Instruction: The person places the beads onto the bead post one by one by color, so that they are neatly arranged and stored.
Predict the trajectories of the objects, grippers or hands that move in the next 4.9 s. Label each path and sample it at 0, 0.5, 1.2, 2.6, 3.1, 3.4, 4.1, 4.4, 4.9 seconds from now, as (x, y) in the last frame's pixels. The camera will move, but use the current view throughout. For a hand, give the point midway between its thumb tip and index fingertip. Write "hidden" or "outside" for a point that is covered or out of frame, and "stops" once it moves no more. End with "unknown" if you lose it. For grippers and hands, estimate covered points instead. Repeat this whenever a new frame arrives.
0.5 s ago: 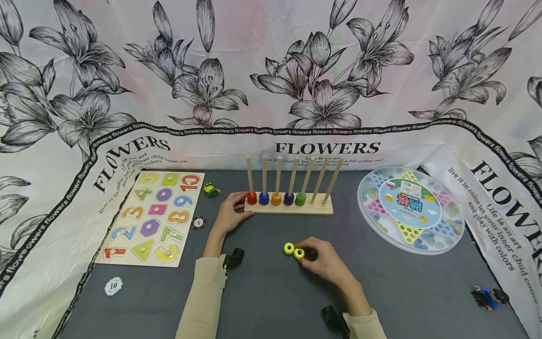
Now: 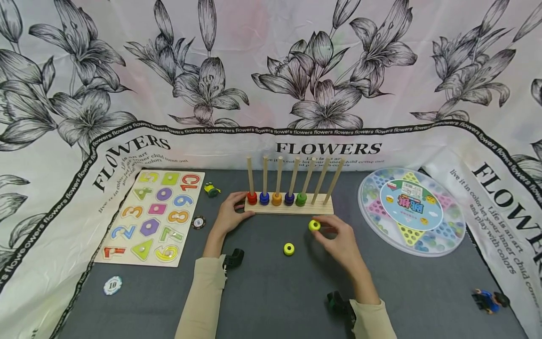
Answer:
yellow bead: (314, 226) (328, 185) (335, 156) (322, 171) (315, 193) (314, 199) stops
right hand: (316, 225) (332, 184) (339, 155) (327, 169) (319, 191) (317, 199) (318, 203) (316, 208) (296, 232)

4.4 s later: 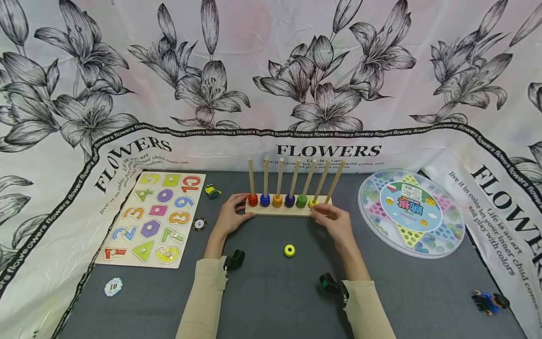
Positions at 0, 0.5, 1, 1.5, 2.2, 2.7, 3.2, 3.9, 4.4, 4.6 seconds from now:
yellow bead: (290, 250) (290, 250) (289, 251) (289, 249) (308, 205) (325, 178) (333, 160) (331, 156) (327, 159) (326, 163)
right hand: (317, 209) (297, 233) (290, 249) (292, 247) (312, 205) (329, 178) (338, 159) (333, 156) (331, 158) (330, 163)

